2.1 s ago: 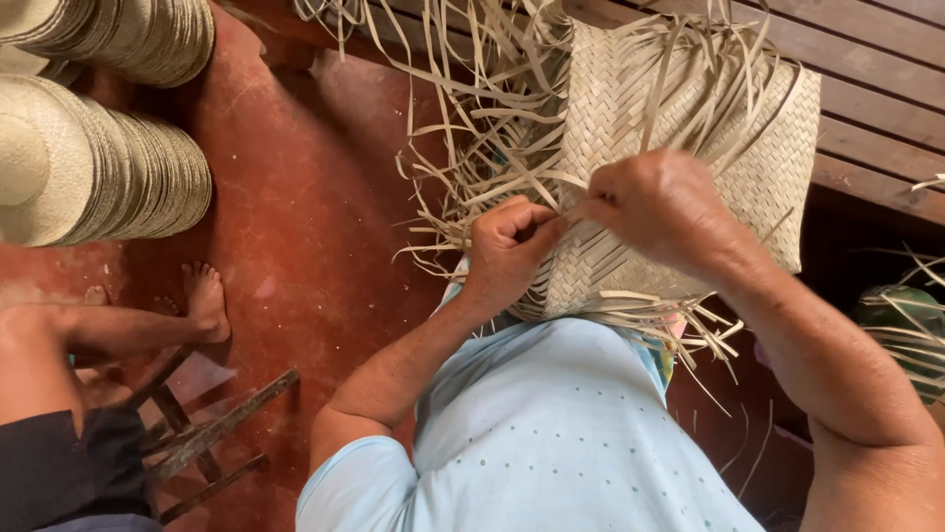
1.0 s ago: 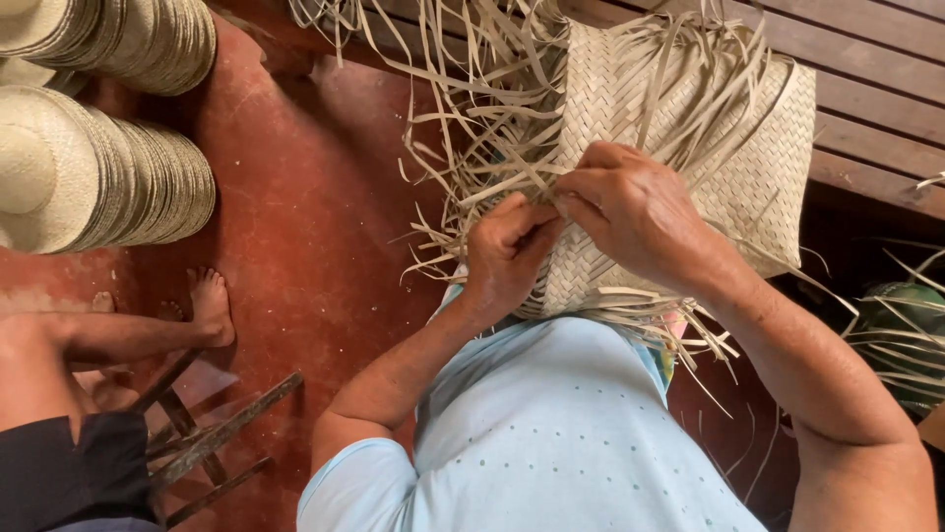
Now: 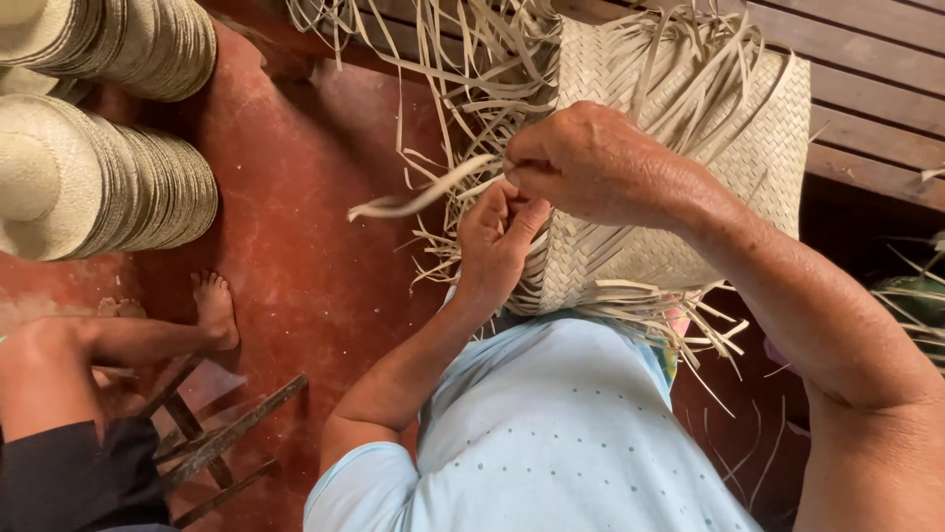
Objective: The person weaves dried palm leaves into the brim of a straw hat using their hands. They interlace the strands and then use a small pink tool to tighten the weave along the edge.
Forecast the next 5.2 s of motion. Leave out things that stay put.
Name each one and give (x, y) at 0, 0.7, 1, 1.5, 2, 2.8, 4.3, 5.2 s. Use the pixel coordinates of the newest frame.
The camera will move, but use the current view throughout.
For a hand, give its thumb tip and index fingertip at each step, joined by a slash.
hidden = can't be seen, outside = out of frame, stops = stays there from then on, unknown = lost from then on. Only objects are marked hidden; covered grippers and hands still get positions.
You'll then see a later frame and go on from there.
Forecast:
partly woven palm-leaf hat: (661, 166) (661, 164) (660, 168) (659, 160) (665, 155) (717, 154) (672, 120) (672, 94)
left hand: (541, 200)/(534, 215) (540, 205)/(541, 210) (539, 209)/(539, 219) (546, 221)/(547, 217) (557, 221)/(548, 227) (639, 164)/(634, 167) outside outside
right hand: (514, 165)/(536, 188) (552, 185)/(546, 172) (509, 181)/(516, 191) (586, 206)/(575, 191) (597, 231)/(594, 213) (666, 232)/(681, 245) (619, 196)/(626, 211) (611, 178)/(618, 184)

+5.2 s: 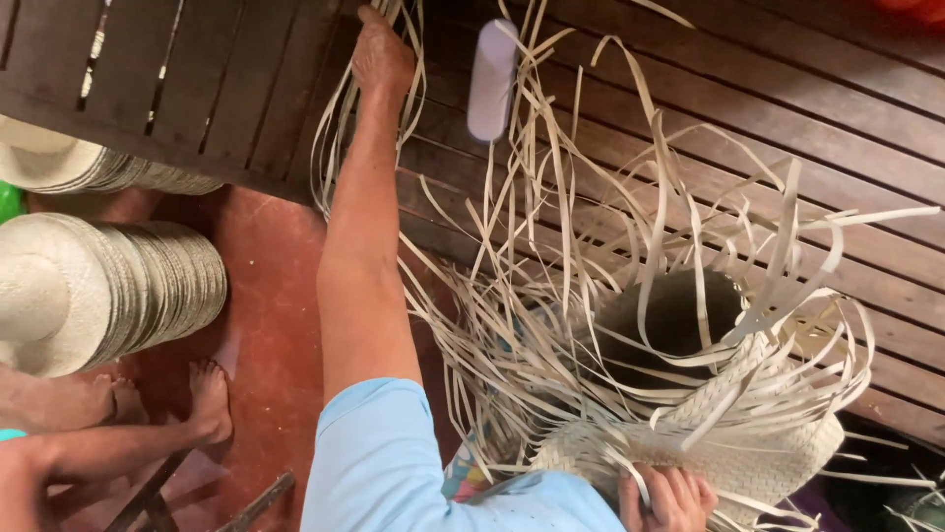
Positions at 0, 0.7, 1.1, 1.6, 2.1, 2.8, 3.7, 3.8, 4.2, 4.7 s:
partly woven palm-leaf hat: (697, 396) (711, 423) (726, 445) outside outside outside outside outside outside outside
small pink weaving tool: hidden hidden (275, 143) outside outside outside outside outside outside outside
left hand: (403, 38)/(364, 5) (372, 65)/(355, 39) (291, 163)/(309, 159) outside outside outside outside outside outside outside
right hand: (626, 466)/(633, 469) (638, 487)/(642, 490) (661, 531)/(669, 512) outside outside outside outside outside outside outside

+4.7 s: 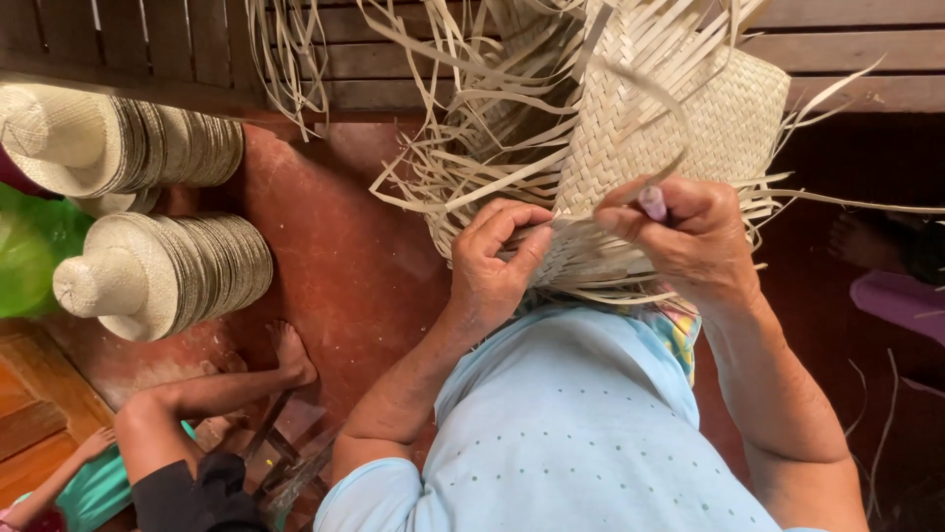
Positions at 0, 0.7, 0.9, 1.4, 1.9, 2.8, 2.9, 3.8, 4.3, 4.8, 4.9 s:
partly woven palm-leaf hat: (654, 148) (672, 142) stops
small pink weaving tool: (653, 202) (615, 201) (617, 198) (599, 188) (609, 219) (611, 223) (618, 221) (620, 214) (574, 181) (632, 192) (659, 179)
left hand: (548, 228)/(547, 214) (542, 224)/(542, 217) (551, 233)/(547, 226) (537, 225)/(545, 224) (551, 234)/(545, 226) (550, 224)/(554, 218) (557, 225)/(557, 221) (555, 225)/(557, 221) (564, 218)/(569, 209) (553, 225)/(559, 213) (546, 223)/(557, 211)
right hand: (591, 220)/(595, 205) (592, 218)/(590, 217) (585, 215)/(588, 219) (584, 204)/(591, 206) (595, 238)/(596, 229) (582, 235)/(578, 218) (582, 236)/(579, 220) (574, 233)/(578, 210) (553, 199)/(553, 187) (609, 204)/(602, 198) (609, 209)/(613, 195)

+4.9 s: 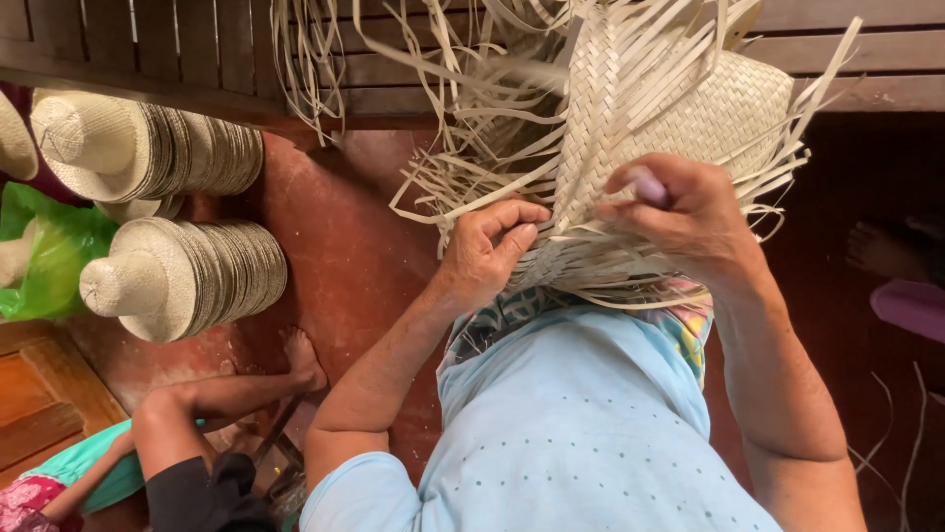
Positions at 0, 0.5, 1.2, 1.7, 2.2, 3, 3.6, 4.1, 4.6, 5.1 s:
small pink weaving tool: (647, 185) (596, 237) (600, 215) (561, 318) (571, 279) (547, 302) (612, 203) (596, 195) (560, 284) (527, 318)
left hand: (537, 229)/(548, 217) (549, 244)/(549, 211) (550, 233)/(543, 222) (539, 209)/(529, 233) (538, 195)/(532, 216) (543, 201)/(535, 224) (539, 202)/(533, 222) (548, 227)/(536, 227) (543, 229)/(538, 222) (536, 225)/(532, 215)
right hand: (599, 214)/(602, 201) (587, 251)/(579, 232) (583, 232)/(577, 221) (561, 301)/(553, 300) (578, 253)/(571, 246) (565, 274)/(553, 268) (599, 212)/(592, 198) (585, 218)/(580, 215) (567, 274)/(563, 264) (543, 298)/(543, 296)

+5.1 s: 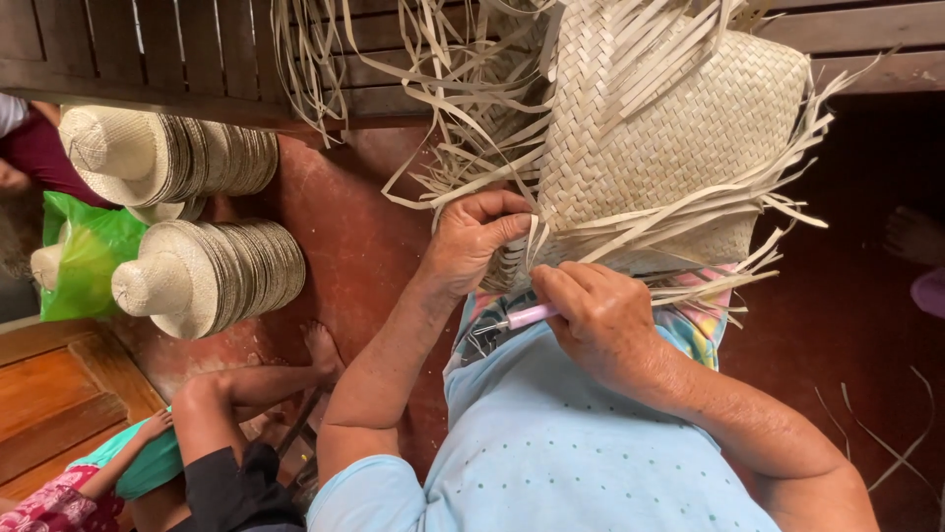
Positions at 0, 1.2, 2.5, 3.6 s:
small pink weaving tool: (530, 315) (585, 292) (607, 208) (598, 239)
left hand: (538, 218)/(534, 208) (530, 211)/(528, 203) (506, 205)/(516, 207) (540, 327)/(543, 300)
right hand: (546, 294)/(545, 292) (604, 277)/(599, 283) (570, 221)/(577, 226) (565, 243)/(561, 217)

